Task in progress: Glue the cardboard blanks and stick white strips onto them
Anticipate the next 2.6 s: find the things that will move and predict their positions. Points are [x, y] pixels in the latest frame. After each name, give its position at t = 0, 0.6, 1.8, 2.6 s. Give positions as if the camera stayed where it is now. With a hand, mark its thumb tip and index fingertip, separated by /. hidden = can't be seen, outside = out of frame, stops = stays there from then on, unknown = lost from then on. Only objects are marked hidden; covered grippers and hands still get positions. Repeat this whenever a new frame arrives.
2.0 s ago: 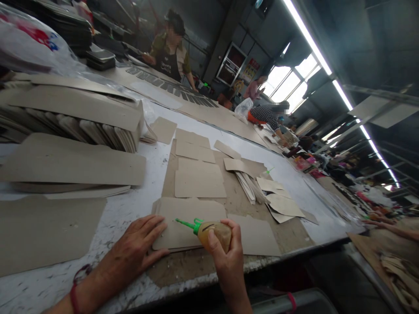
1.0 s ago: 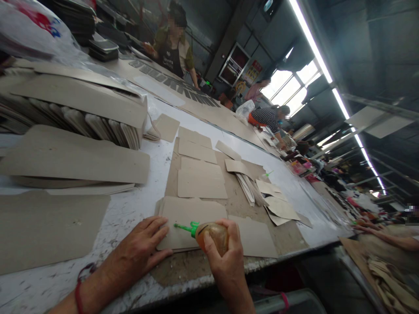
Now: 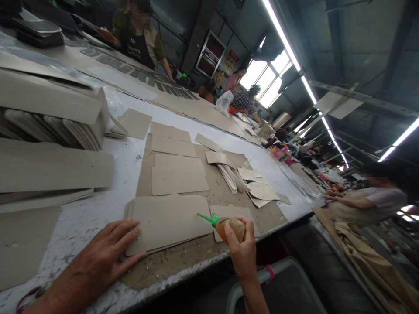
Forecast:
glue bottle with green nozzle: [229, 229] [231, 225] [237, 230] [178, 222]
left hand: [141, 251]/[141, 234] [140, 251]/[140, 233] [134, 262]/[134, 242] [130, 267]/[133, 249]
right hand: [228, 224]/[235, 221] [229, 220]/[235, 217] [235, 224]/[243, 222] [175, 219]/[182, 211]

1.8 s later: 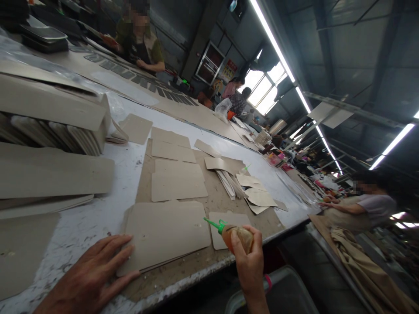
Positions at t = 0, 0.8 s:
glue bottle with green nozzle: [237, 238] [179, 229]
right hand: [235, 232]/[242, 230] [176, 226]/[184, 218]

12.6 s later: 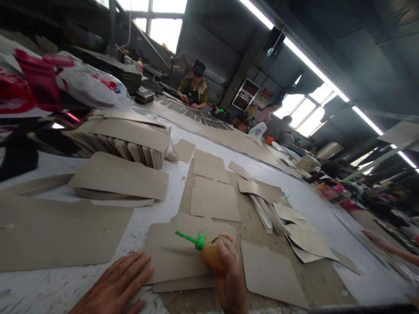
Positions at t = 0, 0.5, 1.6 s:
glue bottle with green nozzle: [215, 254] [235, 262] [228, 265]
large cardboard blank: [187, 250] [203, 248] [203, 248]
left hand: [137, 294]/[154, 268] [169, 289]/[180, 271] [171, 279]/[180, 270]
right hand: [222, 244]/[222, 238] [239, 253]/[243, 250] [224, 259]/[231, 252]

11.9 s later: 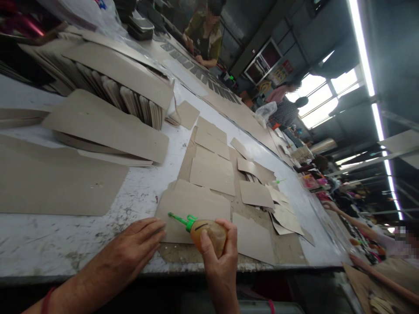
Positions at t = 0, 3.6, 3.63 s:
glue bottle with green nozzle: [209, 236] [223, 235] [222, 234]
right hand: [207, 231]/[216, 224] [234, 229]/[231, 224] [232, 228]/[230, 223]

